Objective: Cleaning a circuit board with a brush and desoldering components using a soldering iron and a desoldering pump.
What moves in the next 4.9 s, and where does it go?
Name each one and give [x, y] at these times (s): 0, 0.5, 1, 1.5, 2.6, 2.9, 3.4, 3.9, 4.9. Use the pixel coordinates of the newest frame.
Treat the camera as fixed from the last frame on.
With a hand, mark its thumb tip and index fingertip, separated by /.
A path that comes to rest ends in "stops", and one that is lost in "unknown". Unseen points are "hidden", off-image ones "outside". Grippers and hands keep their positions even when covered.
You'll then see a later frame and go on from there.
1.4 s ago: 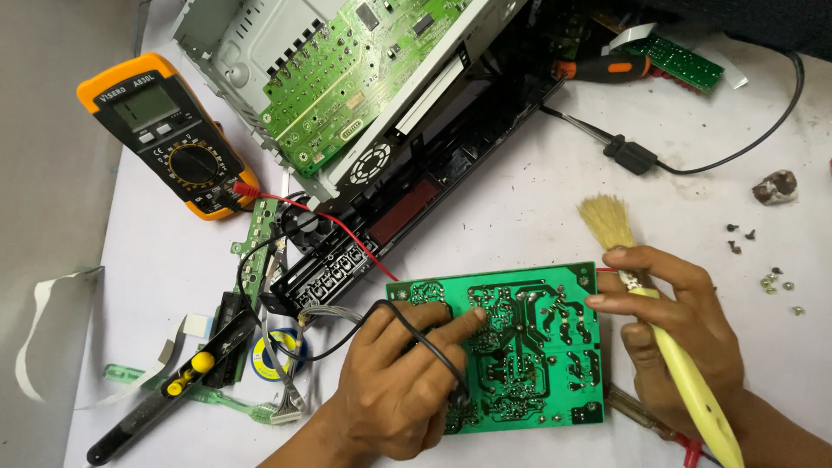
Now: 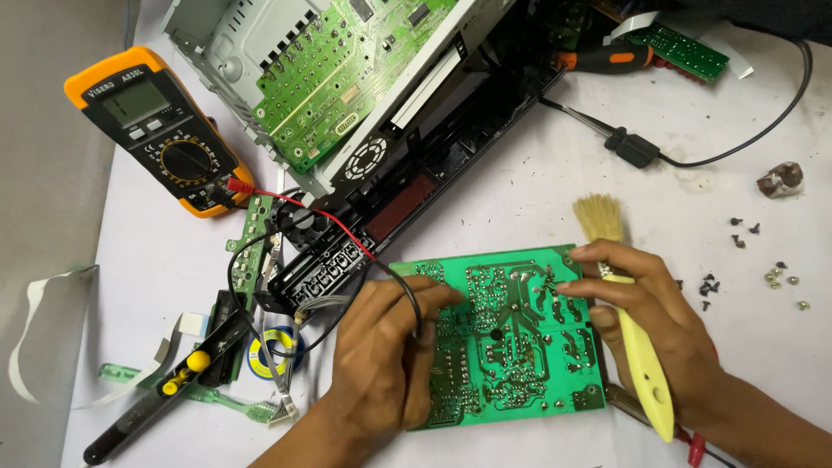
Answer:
yellow-handled paintbrush: [630, 319] [618, 314] [658, 334] [659, 338] [644, 326] [639, 319] [645, 322] stops
black multimeter probe: [419, 328] [415, 311] [455, 402] [380, 377] [278, 328] [277, 325] [281, 325] [297, 329] [397, 371]
left hand: [425, 321]/[446, 298] [426, 312]/[443, 294] [434, 399]/[453, 368] [397, 355]/[407, 346] [299, 329]/[318, 334] [299, 327]/[315, 325] [306, 328]/[318, 328] [324, 329]/[334, 330] [407, 376]/[413, 360]
right hand: [603, 301]/[570, 283] [592, 300]/[559, 281] [641, 342]/[599, 318] [635, 344]/[599, 329] [605, 330]/[584, 313] [602, 315]/[577, 297] [609, 317]/[583, 303] [611, 327]/[584, 309] [606, 320]/[583, 307]

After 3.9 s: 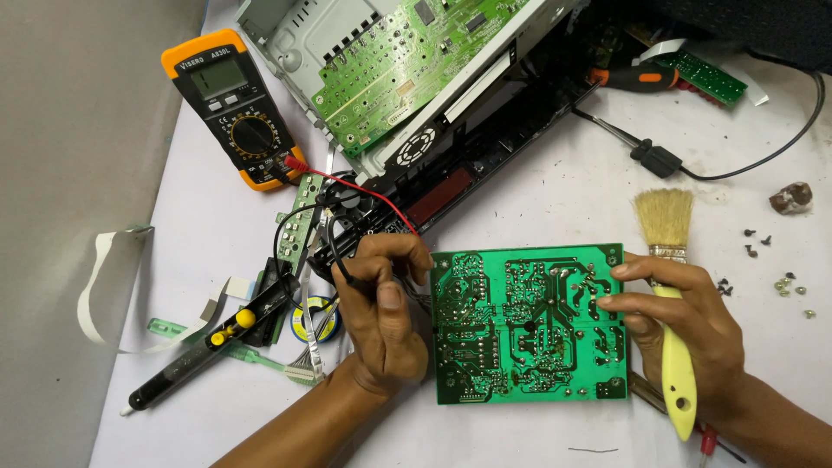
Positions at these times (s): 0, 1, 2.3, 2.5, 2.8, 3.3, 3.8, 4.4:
yellow-handled paintbrush: [670, 315] [671, 314] [669, 316] [669, 316] [666, 314] [651, 307] [645, 306] [644, 305]
black multimeter probe: [360, 286] [449, 329] [469, 376] [433, 334] [414, 312] [415, 306] [432, 295] [490, 303]
left hand: [387, 286]/[390, 292] [461, 332]/[462, 322] [480, 375]/[469, 363] [451, 335]/[446, 334] [433, 315]/[431, 290] [433, 315]/[405, 277] [449, 306]/[438, 259] [493, 317]/[493, 310]
right hand: [637, 314]/[611, 298] [632, 308]/[610, 296] [631, 308]/[610, 293] [629, 309]/[608, 292] [630, 306]/[607, 290] [615, 295]/[593, 279] [606, 295]/[585, 278] [605, 297]/[583, 276]

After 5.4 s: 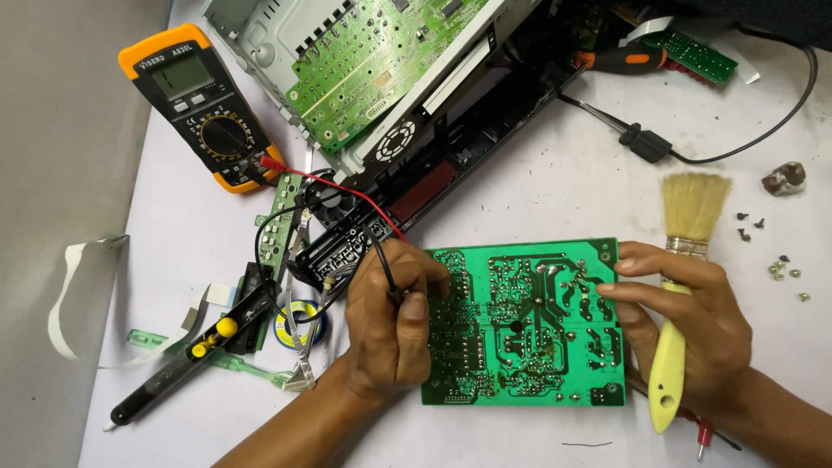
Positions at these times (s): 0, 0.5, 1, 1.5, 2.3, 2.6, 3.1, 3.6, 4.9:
yellow-handled paintbrush: [679, 303] [698, 320] [699, 323] [669, 297] [741, 318] [818, 351] [734, 276] [744, 292] [713, 341]
square green circuit board: [521, 324] [525, 336] [525, 338] [520, 322] [537, 317] [535, 315] [526, 316] [522, 313] [532, 326]
black multimeter probe: [397, 298] [393, 311] [394, 319] [400, 313] [422, 296] [412, 289] [419, 281] [429, 287] [447, 293]
left hand: [414, 299]/[407, 269] [414, 312]/[412, 302] [414, 319]/[412, 312] [419, 315]/[417, 304] [437, 309]/[454, 295] [432, 298]/[438, 299] [413, 283]/[423, 272] [430, 292]/[434, 276] [451, 299]/[456, 282]
right hand: [625, 295]/[615, 286] [625, 336]/[627, 325] [621, 343]/[630, 326] [615, 291]/[612, 286] [728, 337]/[668, 254] outside/[721, 260] [742, 273]/[686, 248] [748, 291]/[710, 273] [692, 345]/[700, 324]

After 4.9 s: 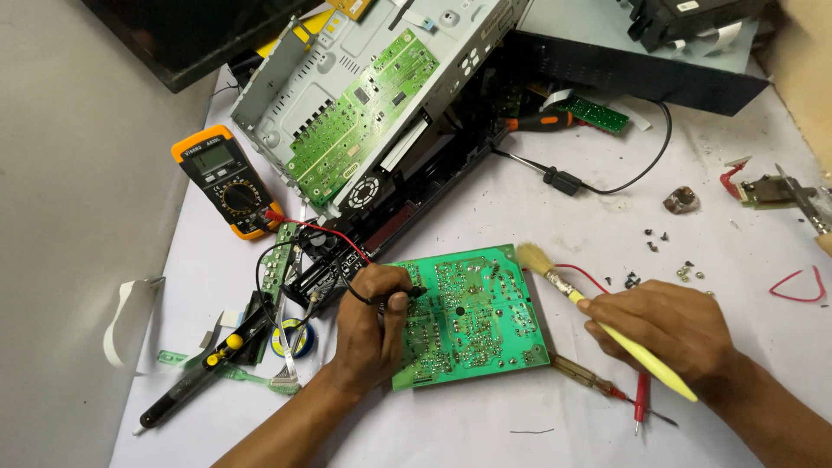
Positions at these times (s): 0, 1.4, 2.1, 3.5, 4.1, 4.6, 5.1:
yellow-handled paintbrush: [602, 321] [594, 339] [593, 325] [590, 328] [578, 374] [615, 334] [631, 333]
right hand: [590, 327]/[589, 308] [585, 350]/[580, 326] [592, 332]/[574, 315] [587, 338]/[576, 313] [584, 399]/[553, 359] [612, 329]/[592, 322] [621, 333]/[613, 316]

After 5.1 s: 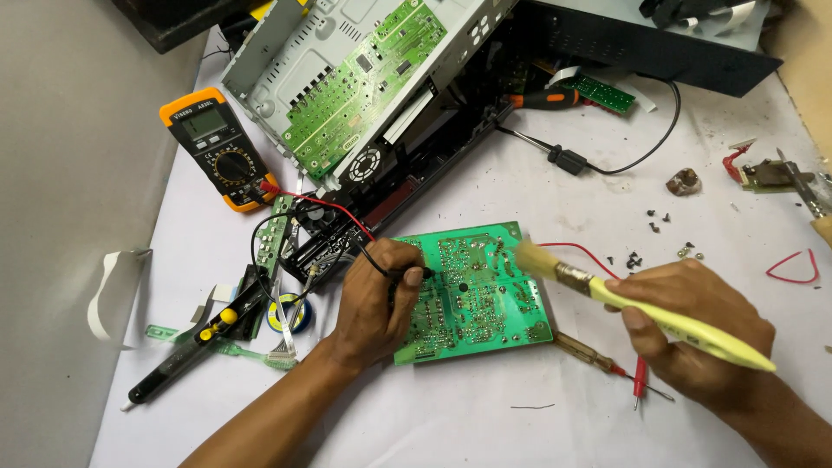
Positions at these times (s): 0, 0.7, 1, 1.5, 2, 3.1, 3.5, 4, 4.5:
yellow-handled paintbrush: [640, 308] [687, 309] [683, 280] [663, 277] [698, 260] hidden hidden hidden [713, 316]
black multimeter probe: [408, 274] [409, 272] [408, 272] [412, 270] [417, 269] [413, 270] [390, 269] [380, 268] [317, 259]
left hand: [412, 270]/[419, 271] [412, 271]/[419, 272] [411, 271]/[418, 271] [411, 270]/[418, 271] [411, 271]/[417, 269] [414, 272]/[420, 270] [397, 267]/[410, 262] [386, 271]/[403, 260] [328, 254]/[355, 245]
right hand: [629, 308]/[622, 291] [667, 291]/[655, 301] [664, 263]/[671, 269] [644, 280]/[662, 250] [678, 263]/[702, 233] [617, 273]/[610, 262] [647, 261]/[634, 252] [661, 261]/[633, 250] [605, 282]/[608, 274]

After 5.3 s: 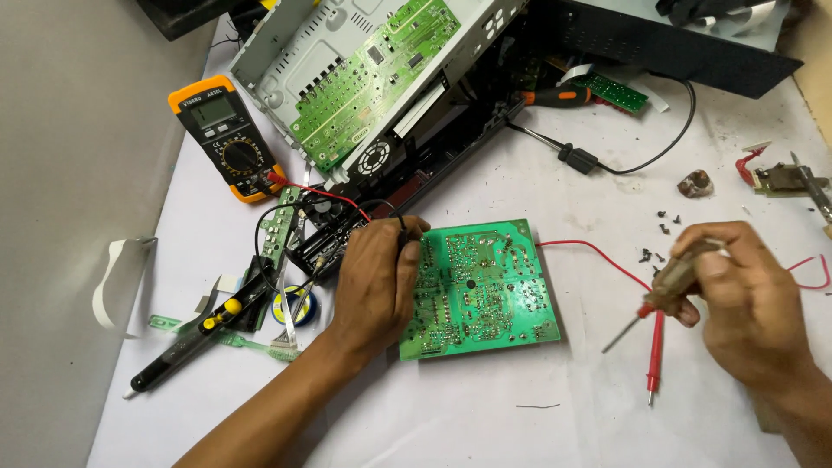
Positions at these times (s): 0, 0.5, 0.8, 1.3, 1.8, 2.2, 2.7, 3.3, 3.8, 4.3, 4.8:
square green circuit board: [473, 289] [473, 289] [473, 289] [473, 289] [479, 288] [521, 302] stops
black multimeter probe: [402, 234] [369, 235] hidden hidden hidden [315, 362] stops
translucent brown tester screwdriver: [663, 294] [667, 281] [631, 290] [620, 285] [586, 256] [574, 245] [547, 250] [550, 254] stops
left hand: [411, 246]/[420, 244] [386, 238]/[383, 231] [306, 359]/[322, 336] [394, 334]/[371, 333] [423, 328]/[416, 309] [473, 356]/[447, 331] [475, 363]/[440, 339] [473, 365]/[438, 351] stops
right hand: [704, 250]/[679, 255] [677, 268]/[661, 273] [651, 266]/[613, 285] [616, 279]/[591, 286] [554, 264]/[546, 264] [535, 255]/[532, 265] [508, 265]/[512, 264] [514, 264]/[512, 269] [511, 265]/[509, 273] stops

